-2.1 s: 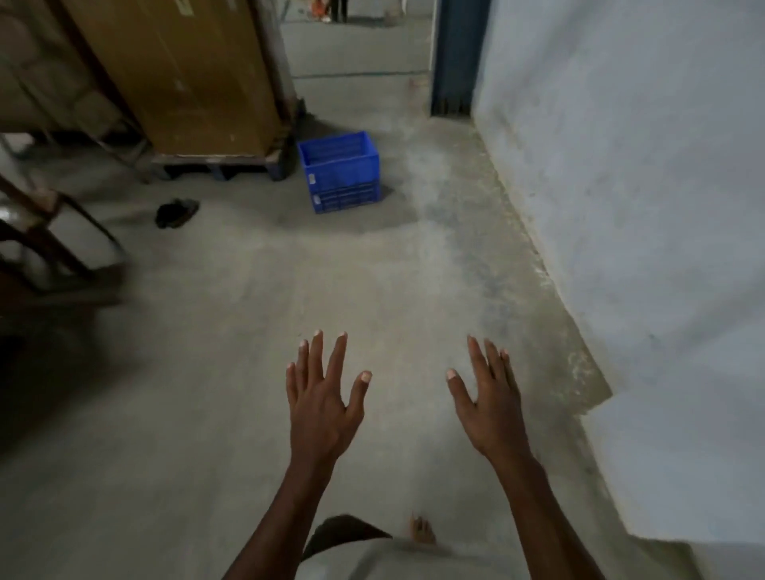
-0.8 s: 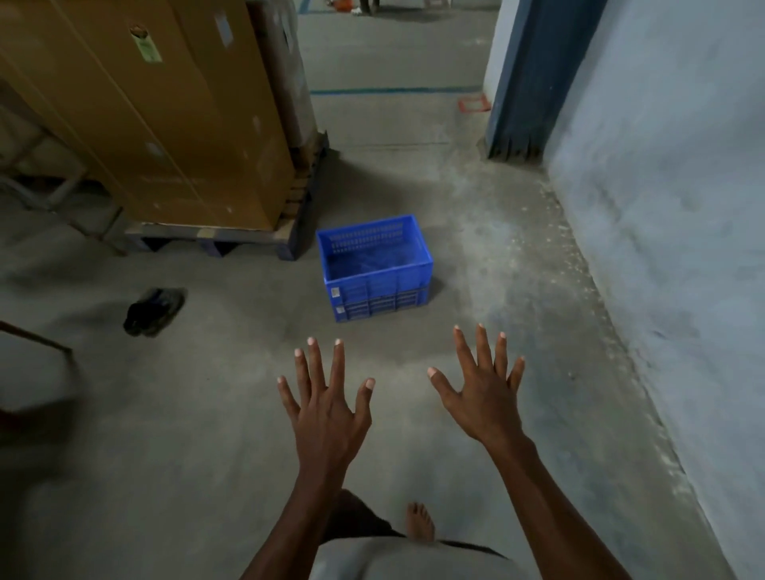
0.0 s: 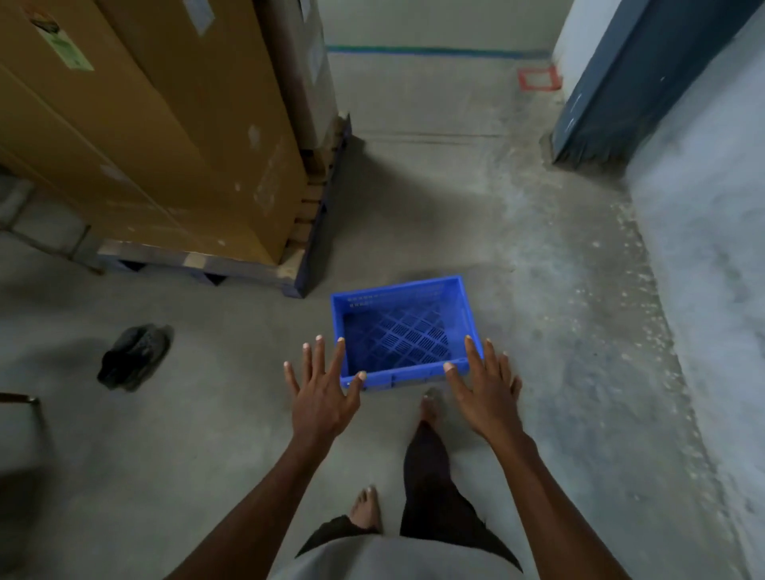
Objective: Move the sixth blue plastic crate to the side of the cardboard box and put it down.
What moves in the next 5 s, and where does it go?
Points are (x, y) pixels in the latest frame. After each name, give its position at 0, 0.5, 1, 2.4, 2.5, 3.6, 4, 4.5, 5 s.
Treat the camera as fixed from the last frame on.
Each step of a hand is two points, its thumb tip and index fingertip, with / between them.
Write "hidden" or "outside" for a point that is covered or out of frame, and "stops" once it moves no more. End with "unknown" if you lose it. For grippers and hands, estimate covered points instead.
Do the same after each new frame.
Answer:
clean blue plastic crate: (404, 331) (404, 331) (404, 332) (443, 249) (456, 250) outside outside hidden hidden
left hand: (361, 372)/(338, 339) (371, 333)/(359, 332) (341, 318)/(339, 331) (315, 178)/(324, 211) (331, 161)/(338, 197) outside unknown
right hand: (448, 366)/(470, 336) (453, 323)/(462, 316) (460, 305)/(466, 316) (600, 208)/(578, 235) (630, 219)/(602, 246) unknown

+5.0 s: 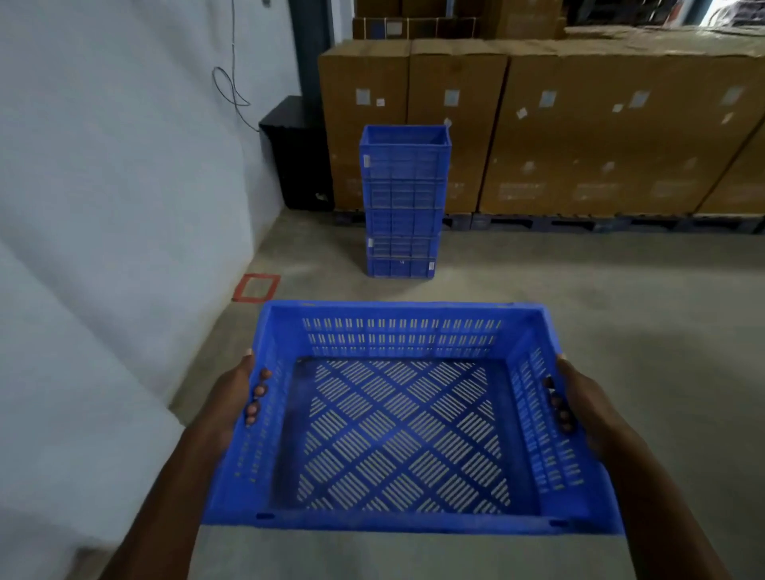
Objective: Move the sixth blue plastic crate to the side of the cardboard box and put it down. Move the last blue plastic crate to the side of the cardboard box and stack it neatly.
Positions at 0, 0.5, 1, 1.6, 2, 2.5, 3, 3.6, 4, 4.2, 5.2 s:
clean blue plastic crate: (406, 415) (409, 249) (413, 170) (407, 122) (407, 103) (407, 101) (406, 102) (408, 102) (409, 102) (409, 102) (406, 84)
left hand: (251, 348)/(270, 373) (313, 220)/(324, 236) (343, 148)/(351, 162) (351, 107)/(357, 117) (357, 87)/(363, 99) (361, 88)/(366, 100) (361, 90)/(367, 99) (362, 91)/(368, 101) (364, 90)/(369, 102) (364, 90)/(369, 102) (376, 81)/(368, 74)
right hand: (559, 352)/(544, 387) (503, 216)/(495, 240) (483, 154)/(477, 171) (463, 110)/(459, 122) (458, 96)/(454, 106) (451, 93)/(447, 100) (448, 94)/(445, 99) (450, 92)/(447, 98) (452, 92)/(448, 99) (452, 92)/(448, 99) (410, 76)/(416, 72)

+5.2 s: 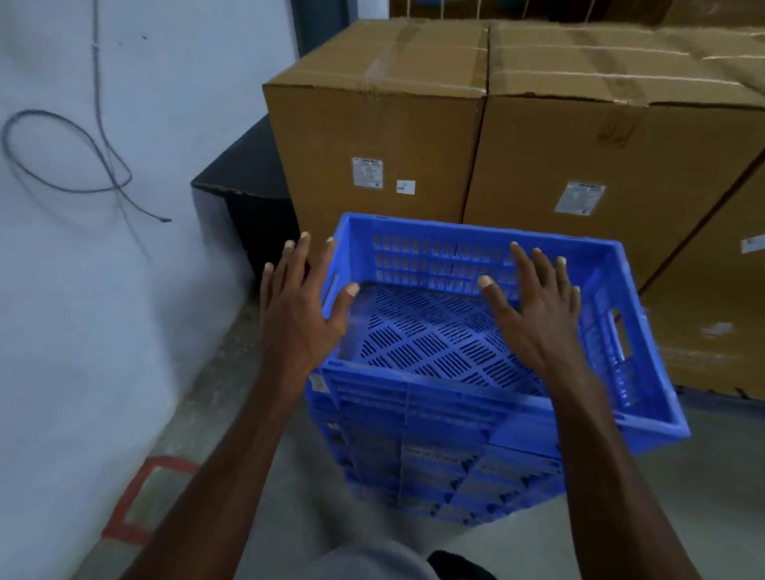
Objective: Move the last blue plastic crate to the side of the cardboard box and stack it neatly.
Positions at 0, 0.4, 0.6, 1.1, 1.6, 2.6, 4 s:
left hand: (347, 284)/(326, 244) (249, 439)/(195, 407) outside unknown
right hand: (488, 280)/(515, 243) (348, 366)/(352, 301) (222, 546)/(213, 447) unknown

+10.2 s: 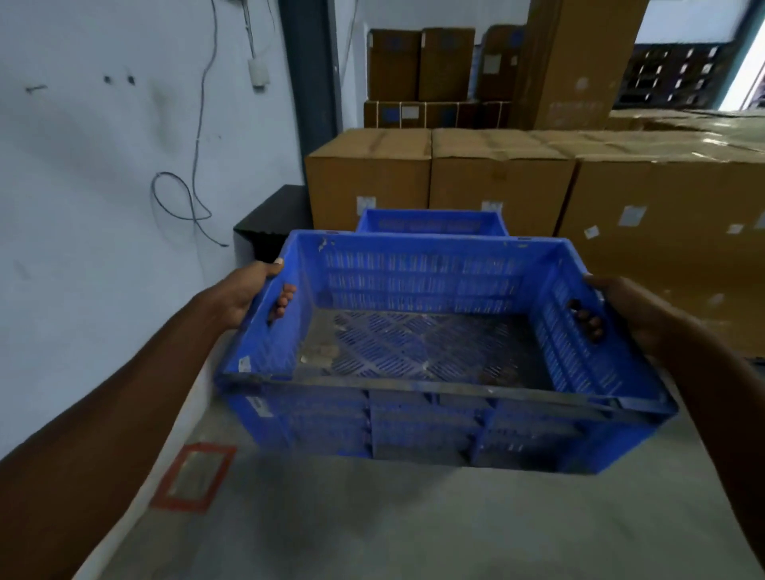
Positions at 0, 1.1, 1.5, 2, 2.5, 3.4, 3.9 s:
dirty blue plastic crate: (433, 349) (441, 206) stops
left hand: (283, 262)/(294, 292) (355, 156)/(359, 168) (356, 163)/(361, 172) (363, 164)/(361, 177) (354, 179)/(351, 170) (356, 184)/(355, 172) (352, 182)/(349, 174)
right hand: (581, 278)/(569, 313) (514, 156)/(506, 168) (513, 165)/(505, 176) (512, 169)/(519, 181) (527, 188)/(520, 177) (534, 184)/(530, 179) (529, 184)/(526, 183)

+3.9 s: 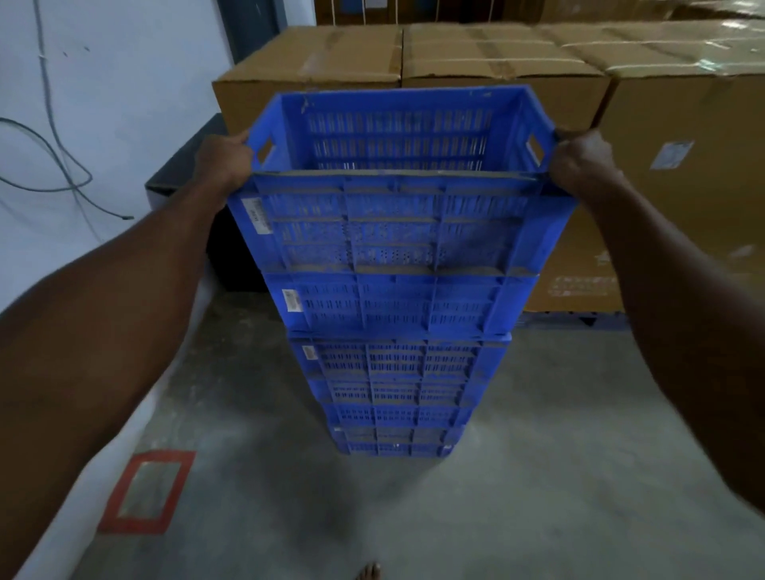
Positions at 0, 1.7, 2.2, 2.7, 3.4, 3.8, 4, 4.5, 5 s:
clean blue plastic crate: (400, 301) (397, 306) (395, 307) (397, 310) (399, 324) stops
dirty blue plastic crate: (403, 183) (402, 185) (402, 185) (402, 185) (402, 185) (418, 182) (405, 184) (422, 186) (407, 189)
right hand: (569, 151)/(559, 144) (505, 346)/(511, 327) (495, 354)/(506, 334) (498, 351)/(508, 339) (577, 146)/(574, 140) (595, 173)/(570, 159) (577, 172)/(555, 160) (590, 157)/(578, 139) (581, 171)/(566, 155)

